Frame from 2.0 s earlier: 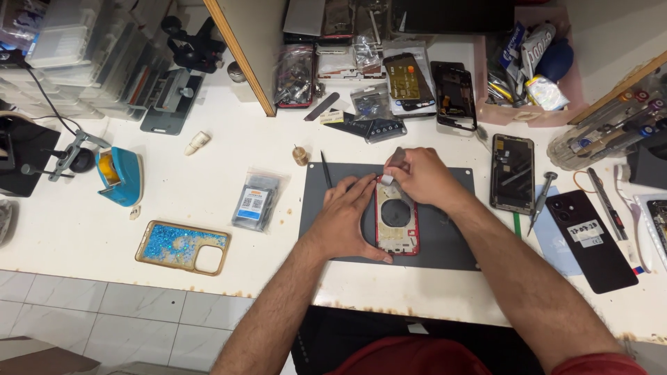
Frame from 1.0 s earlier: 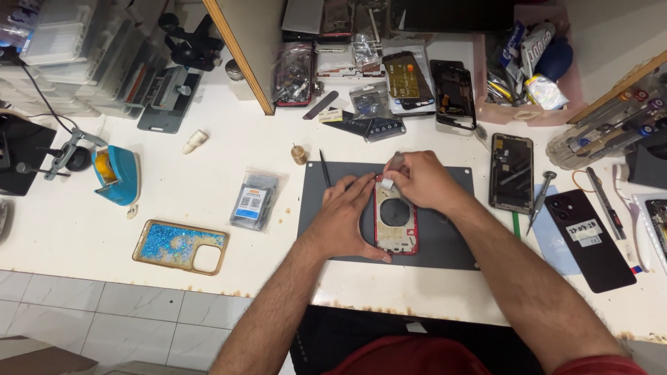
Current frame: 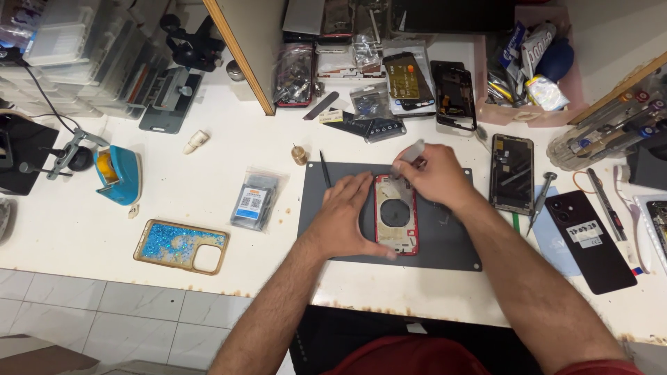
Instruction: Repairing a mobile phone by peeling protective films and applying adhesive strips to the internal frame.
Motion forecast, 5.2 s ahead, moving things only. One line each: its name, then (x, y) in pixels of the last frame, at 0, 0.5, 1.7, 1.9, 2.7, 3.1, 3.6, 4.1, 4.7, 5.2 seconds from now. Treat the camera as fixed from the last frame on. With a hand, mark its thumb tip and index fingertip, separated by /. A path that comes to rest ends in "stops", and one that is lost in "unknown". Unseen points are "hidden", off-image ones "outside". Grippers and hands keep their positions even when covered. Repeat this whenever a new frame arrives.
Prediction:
red phone frame: (395, 215) (397, 211) (400, 192) (399, 194) (396, 196) (397, 196) stops
flat metal pry tool: (409, 157) (423, 149) (431, 157) (414, 177) (400, 201) (400, 203) (397, 203) (399, 198) stops
left hand: (393, 258)/(370, 178) (422, 219)/(372, 191) (380, 158)/(419, 170) (373, 157)/(416, 169) (373, 156)/(400, 169) (375, 157)/(401, 169) stops
right hand: (398, 163)/(398, 157) (413, 152)/(414, 148) (418, 156)/(418, 150) (402, 175)/(398, 171) (395, 199)/(388, 190) (397, 201)/(389, 190) (391, 194)/(387, 191) (392, 191)/(390, 189) stops

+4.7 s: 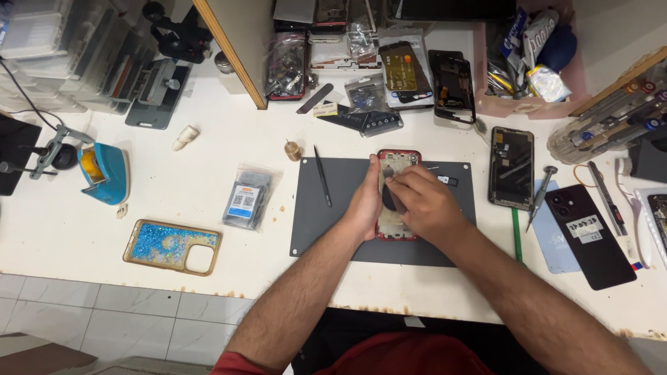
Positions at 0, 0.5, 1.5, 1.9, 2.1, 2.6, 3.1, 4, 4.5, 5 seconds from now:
flat metal pry tool: (397, 193) (401, 193) (434, 164) (442, 158) (450, 155) (440, 158) (454, 151) (438, 158) stops
left hand: (377, 152)/(400, 166) (374, 154)/(397, 166) (395, 164)/(424, 177) (387, 161)/(424, 176) (387, 157)/(425, 173) (386, 166)/(387, 160) (385, 161)/(387, 155) (400, 190)/(362, 165) (410, 198)/(372, 182) (412, 203)/(370, 175)
right hand: (389, 187)/(387, 185) (394, 190)/(390, 186) (417, 170)/(417, 162) (419, 161)/(424, 152) (431, 155)/(434, 148) (422, 161)/(423, 155) (435, 151)/(436, 146) (422, 160)/(426, 157) (423, 158)/(425, 154) (427, 159)/(430, 156)

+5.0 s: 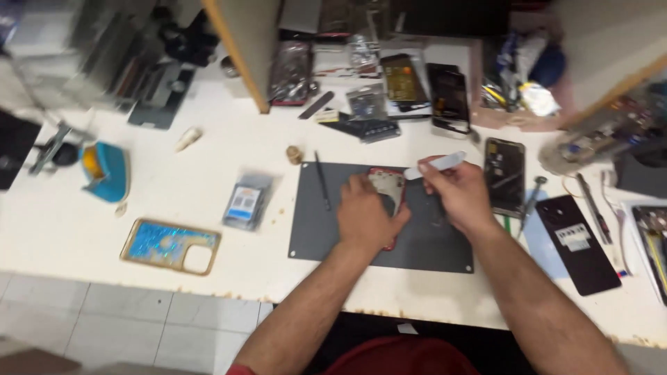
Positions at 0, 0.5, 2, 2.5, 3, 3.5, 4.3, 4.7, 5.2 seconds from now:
flat metal pry tool: (436, 166) (430, 164) (430, 167) (430, 166) (433, 166) (475, 148) (548, 244) (485, 243) (464, 236)
left hand: (406, 208)/(365, 179) (412, 207)/(362, 176) (359, 195)/(351, 204) (362, 202)/(360, 191) (409, 220)/(367, 195) (388, 217)/(347, 184) (400, 214)/(365, 188) (402, 219)/(360, 185) (460, 250)/(463, 243)
right hand: (421, 166)/(423, 163) (416, 164)/(418, 163) (416, 167)/(416, 164) (417, 167)/(421, 172) (418, 166)/(421, 170) (457, 147)/(455, 145) (534, 242)/(531, 235) (470, 244)/(469, 236) (476, 241)/(470, 233)

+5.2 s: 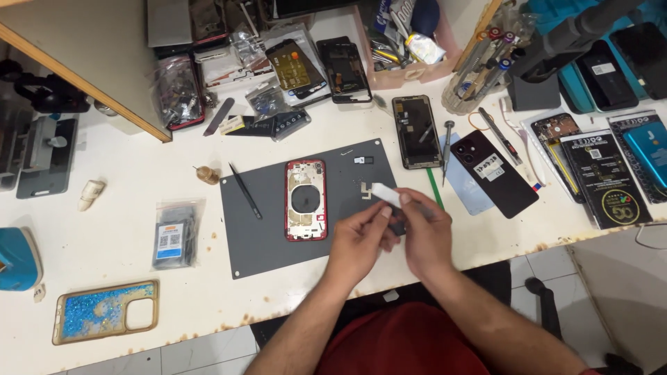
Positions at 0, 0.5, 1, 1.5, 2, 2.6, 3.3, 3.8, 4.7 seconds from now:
flat metal pry tool: (392, 198) (366, 206) (357, 208) (363, 213) (364, 210) (364, 212) (366, 213) (366, 197) (322, 143)
left hand: (390, 213)/(393, 205) (362, 206)/(364, 202) (354, 206)/(357, 203) (359, 208)/(367, 209) (360, 211)/(368, 209) (359, 213)/(368, 213) (360, 215)/(369, 214) (369, 199)/(365, 194) (320, 194)/(287, 177)
right hand: (404, 199)/(398, 193) (436, 196)/(438, 179) (526, 173)/(526, 170) (494, 153)/(488, 142) (377, 194)/(372, 184) (385, 189)/(380, 179) (421, 187)/(413, 182) (368, 218)/(361, 199) (320, 152)/(319, 143)

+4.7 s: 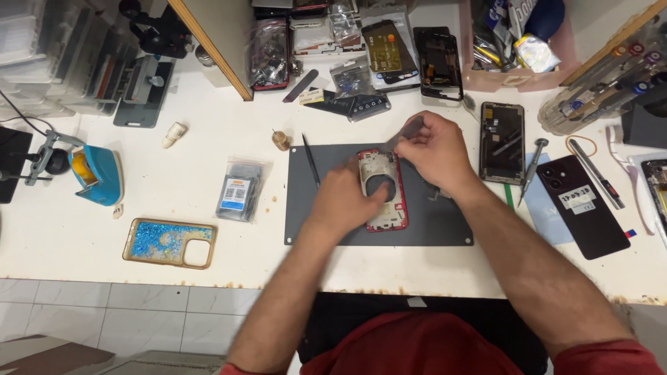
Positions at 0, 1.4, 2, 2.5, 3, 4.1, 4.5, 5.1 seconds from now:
flat metal pry tool: (402, 134) (398, 145) (398, 148) (398, 153) (402, 144) (389, 148) (408, 137) (541, 205)
left hand: (390, 185)/(357, 161) (384, 243)/(359, 160) (383, 241)/(359, 160) (384, 240)/(360, 161) (384, 240)/(359, 161) (384, 240)/(359, 161) (385, 243)/(359, 159) (474, 238)/(471, 206)
right hand: (398, 143)/(400, 134) (393, 153)/(393, 148) (391, 157)/(390, 149) (387, 161)/(384, 152) (394, 147)/(391, 142) (381, 151)/(377, 144) (390, 146)/(395, 135) (516, 207)/(521, 197)

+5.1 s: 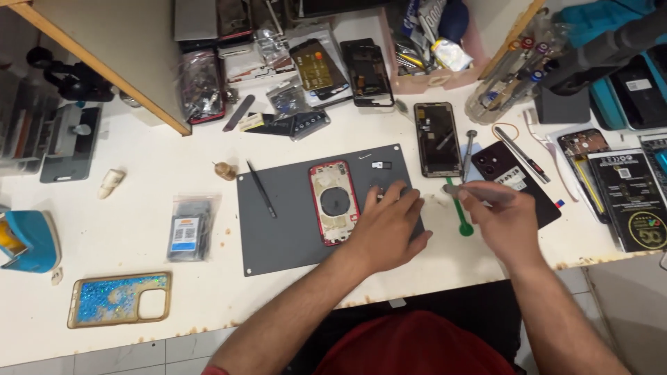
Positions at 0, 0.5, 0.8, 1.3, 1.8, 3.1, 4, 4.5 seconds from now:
flat metal pry tool: (480, 192) (459, 213) (458, 216) (459, 211) (464, 192) (331, 159) (328, 156) (325, 164)
left hand: (427, 234)/(420, 204) (423, 229)/(424, 198) (421, 227)/(424, 198) (422, 212)/(424, 199) (398, 191)/(399, 184) (341, 254)/(303, 180) stops
right hand: (460, 197)/(463, 187) (450, 210)/(439, 207) (452, 219)/(440, 210) (460, 216)/(450, 208) (447, 193)/(448, 185) (327, 165)/(324, 160) (324, 163)/(322, 161) (320, 169)/(317, 166)

